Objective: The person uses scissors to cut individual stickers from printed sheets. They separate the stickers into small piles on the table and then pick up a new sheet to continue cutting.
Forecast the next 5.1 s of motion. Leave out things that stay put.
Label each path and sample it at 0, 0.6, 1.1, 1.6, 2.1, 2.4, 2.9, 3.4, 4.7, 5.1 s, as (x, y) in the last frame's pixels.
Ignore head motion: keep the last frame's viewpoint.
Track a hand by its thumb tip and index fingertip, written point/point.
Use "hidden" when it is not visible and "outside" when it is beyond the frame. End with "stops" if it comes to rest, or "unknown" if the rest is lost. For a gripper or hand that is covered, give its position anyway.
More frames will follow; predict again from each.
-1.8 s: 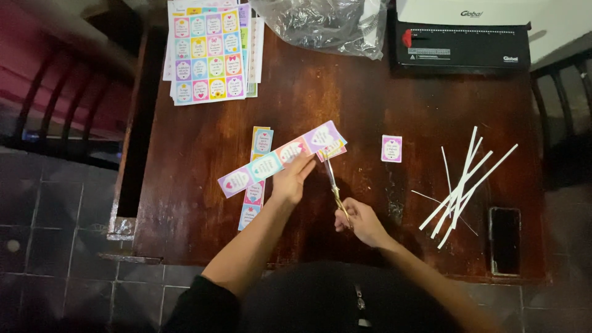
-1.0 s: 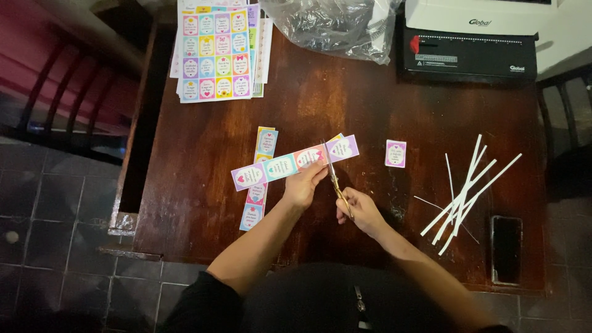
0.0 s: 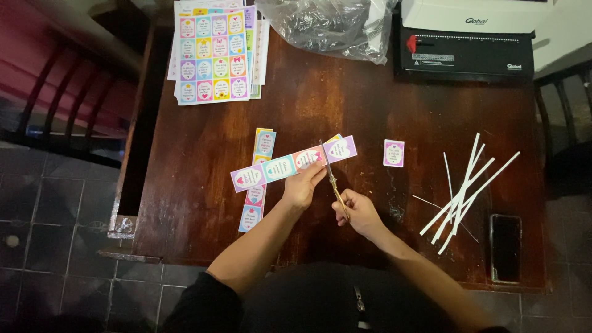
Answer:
gold-handled scissors: (333, 181) (339, 164) (368, 136) (337, 195) (331, 182) (330, 182) (331, 182) (330, 182) (331, 194) (331, 186)
purple, teal and coral sticker strip: (293, 164) (276, 171) (302, 167) (292, 155) (306, 160) (307, 161) (308, 161) (306, 161) (317, 155) (321, 158)
left hand: (317, 162)/(319, 158) (312, 166)/(311, 159) (306, 170)/(309, 164) (300, 158)/(300, 151) (312, 163)/(314, 158) (313, 163)/(315, 158) (314, 164)/(316, 158) (313, 164)/(315, 158) (308, 161)/(309, 156) (313, 165)/(314, 160)
right hand: (334, 203)/(339, 208) (331, 191)/(340, 195) (352, 165)/(364, 166) (339, 218)/(347, 218) (332, 202)/(338, 207) (332, 201)/(338, 207) (331, 202)/(338, 208) (330, 204)/(338, 210) (332, 218)/(338, 218) (333, 206)/(337, 210)

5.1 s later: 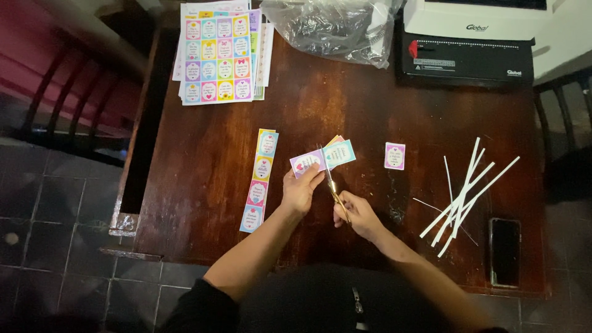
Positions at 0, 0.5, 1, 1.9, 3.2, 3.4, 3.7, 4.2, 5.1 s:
gold-handled scissors: (332, 186) (332, 185) (330, 184) (348, 163) (345, 189) stops
purple, teal and coral sticker strip: (323, 158) (322, 159) (322, 158) (318, 170) (324, 153) stops
left hand: (314, 165)/(316, 161) (315, 165)/(317, 161) (314, 164)/(318, 159) (319, 172)/(320, 170) (324, 155)/(321, 156) stops
right hand: (334, 206)/(338, 211) (333, 205)/(337, 211) (330, 208)/(337, 213) (342, 191)/(348, 195) (344, 220)/(349, 219) stops

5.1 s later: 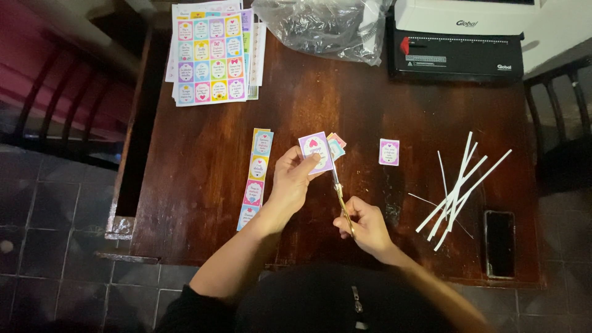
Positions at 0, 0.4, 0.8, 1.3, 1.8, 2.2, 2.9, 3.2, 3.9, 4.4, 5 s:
gold-handled scissors: (339, 188) (341, 190) (355, 193) (389, 198) (439, 227) (456, 226) (403, 199) (395, 203) (355, 195) stops
purple, teal and coral sticker strip: (315, 153) (319, 154) (342, 161) (395, 174) (473, 201) (413, 186) (337, 157) (326, 153) stops
blue, pink and yellow sticker strip: (255, 180) (255, 180) (255, 180) (255, 180) (255, 180) (255, 180) (255, 180) (255, 180) (254, 175) (244, 176) (241, 179)
left hand: (315, 156)/(314, 155) (320, 157)/(321, 155) (337, 163)/(336, 163) (379, 176)/(373, 178) (444, 200)/(435, 200) (392, 188)/(396, 181) (334, 139)/(342, 136) (248, 163)/(223, 154) (255, 179)/(240, 165) (245, 177)/(242, 168) (269, 175)/(264, 164)
right hand: (335, 220)/(344, 219) (336, 221)/(346, 220) (347, 226)/(357, 223) (375, 227)/(383, 230) (415, 246)/(424, 254) (438, 235)/(434, 238) (389, 222)/(394, 227) (384, 224)/(386, 228) (349, 221)/(357, 223) (347, 220)/(356, 222) (344, 220)/(354, 223)

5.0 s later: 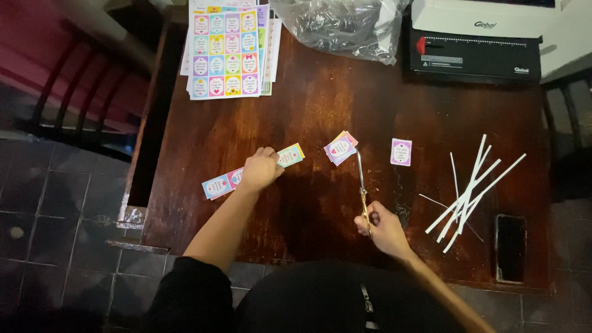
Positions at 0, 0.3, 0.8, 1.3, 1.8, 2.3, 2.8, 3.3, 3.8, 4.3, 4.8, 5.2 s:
gold-handled scissors: (363, 192) (357, 189) (340, 152) (373, 126) (352, 196) (339, 181) (337, 181) (337, 180) (338, 178) (357, 153) (357, 186) (339, 182)
blue, pink and yellow sticker strip: (253, 172) (255, 171) (274, 146) (306, 162) (290, 155) (299, 158) (298, 160) (299, 159) (302, 158) (300, 179) (305, 153) (318, 158)
left hand: (280, 169)/(275, 158) (279, 164)/(275, 162) (292, 162)/(292, 154) (309, 174)/(308, 166) (302, 151)/(303, 145) (313, 156)/(318, 152) (313, 157)/(317, 153) (313, 156)/(317, 152) (315, 156)/(317, 151) (327, 178)/(330, 175) (302, 155)/(302, 152) (315, 158)/(319, 155)
right hand: (356, 217)/(366, 220) (353, 214)/(362, 218) (328, 162)/(330, 167) (353, 161)/(362, 156) (356, 220)/(363, 222) (341, 203)/(343, 207) (338, 201)/(343, 207) (337, 203)/(342, 208) (335, 198)/(341, 205) (341, 178)/(348, 181) (354, 210)/(358, 212) (341, 203)/(343, 207)

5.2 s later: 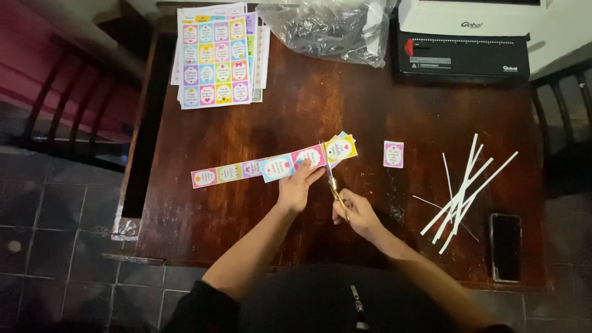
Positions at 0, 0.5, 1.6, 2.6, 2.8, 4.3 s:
gold-handled scissors: (332, 182) (330, 182) (330, 181) (372, 138) (345, 192) (330, 182)
blue, pink and yellow sticker strip: (308, 159) (306, 159) (307, 160) (320, 158) (316, 148) (320, 153)
right hand: (334, 204)/(337, 207) (332, 202)/(336, 208) (329, 204)/(336, 209) (358, 169)/(365, 172) (345, 218)/(351, 220) (333, 204)/(338, 210)

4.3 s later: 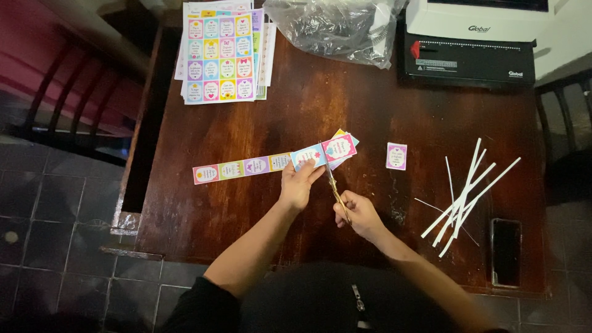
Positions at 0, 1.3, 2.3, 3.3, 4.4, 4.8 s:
gold-handled scissors: (332, 182) (352, 181) (337, 151) (352, 196) (337, 184) (337, 183)
blue, pink and yellow sticker strip: (324, 153) (325, 145) (344, 142) hidden hidden hidden
coral, green, purple and yellow sticker strip: (243, 168) (243, 168) (271, 178) (281, 160) (298, 162) (297, 162)
left hand: (312, 159)/(316, 156) (324, 159)/(316, 134) (290, 175)/(289, 163) (305, 155)/(304, 148) (322, 159)/(325, 156) (321, 159)/(322, 155)
right hand: (334, 205)/(339, 210) (351, 203)/(356, 210) (328, 177)/(339, 174) (352, 218)/(355, 218) (337, 207)/(340, 211) (336, 207)/(340, 212)

